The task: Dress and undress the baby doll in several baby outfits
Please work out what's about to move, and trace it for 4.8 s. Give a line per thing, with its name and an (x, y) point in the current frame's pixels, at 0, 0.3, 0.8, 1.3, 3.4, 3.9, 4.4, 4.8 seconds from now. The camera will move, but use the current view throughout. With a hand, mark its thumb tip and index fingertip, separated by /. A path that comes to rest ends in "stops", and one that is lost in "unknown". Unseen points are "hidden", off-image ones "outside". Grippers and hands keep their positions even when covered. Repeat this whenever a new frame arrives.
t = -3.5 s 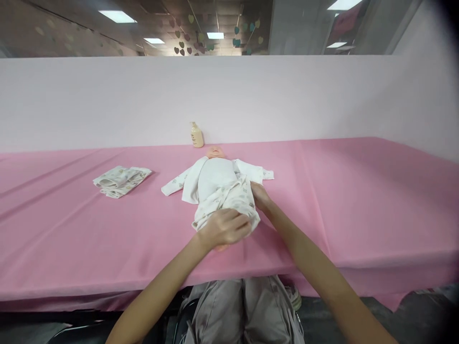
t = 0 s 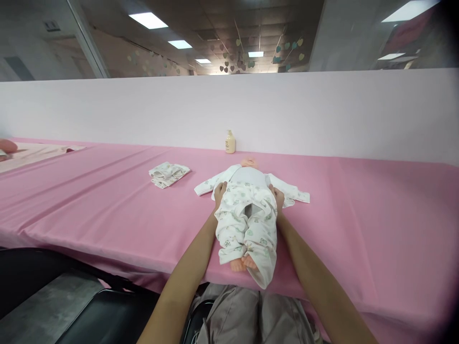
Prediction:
white printed baby pants: (247, 225) (247, 228) (246, 226) (242, 224) hidden (252, 219) (252, 219) (250, 215)
right hand: (270, 184)/(273, 196) (269, 189)/(270, 194) (268, 194)/(270, 194) unknown

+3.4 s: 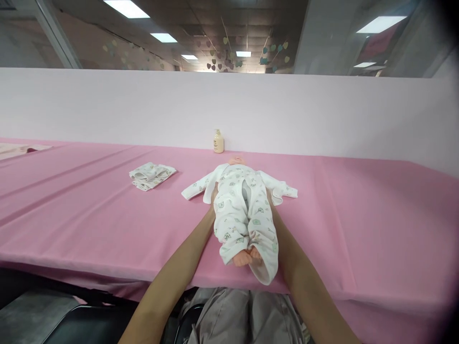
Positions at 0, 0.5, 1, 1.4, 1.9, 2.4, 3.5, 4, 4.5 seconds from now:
white printed baby shirt: (240, 175) (240, 175) (240, 175) (240, 175) (237, 175) (242, 173) (230, 175) stops

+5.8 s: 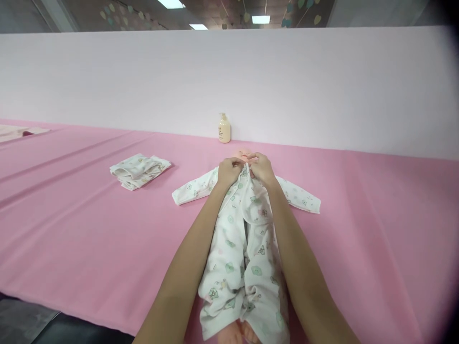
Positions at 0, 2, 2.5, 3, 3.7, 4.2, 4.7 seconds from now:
left hand: (241, 166)/(245, 164) (244, 166)/(243, 167) (245, 168)/(244, 167) (239, 175)/(241, 176) (239, 177)/(243, 179) (239, 177)/(242, 170) (239, 178)/(238, 168)

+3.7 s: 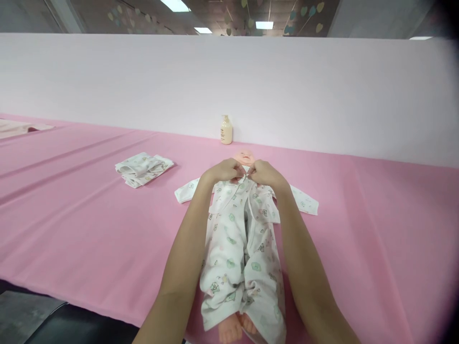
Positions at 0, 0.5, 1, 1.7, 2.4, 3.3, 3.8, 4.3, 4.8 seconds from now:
left hand: (240, 177)/(244, 179) (240, 178)/(244, 171) (240, 178)/(240, 169) (240, 177)/(240, 172) (234, 191)/(239, 191) (242, 185)/(245, 173) (242, 183)/(243, 173) (242, 185)/(240, 174) (239, 186)/(242, 177)
right hand: (253, 178)/(251, 182) (250, 177)/(248, 180) (252, 180)/(247, 182) (248, 176)/(251, 178) (242, 194)/(249, 191) (252, 186)/(246, 181) (251, 182)/(239, 172) (249, 185)/(236, 173) (244, 189)/(238, 176)

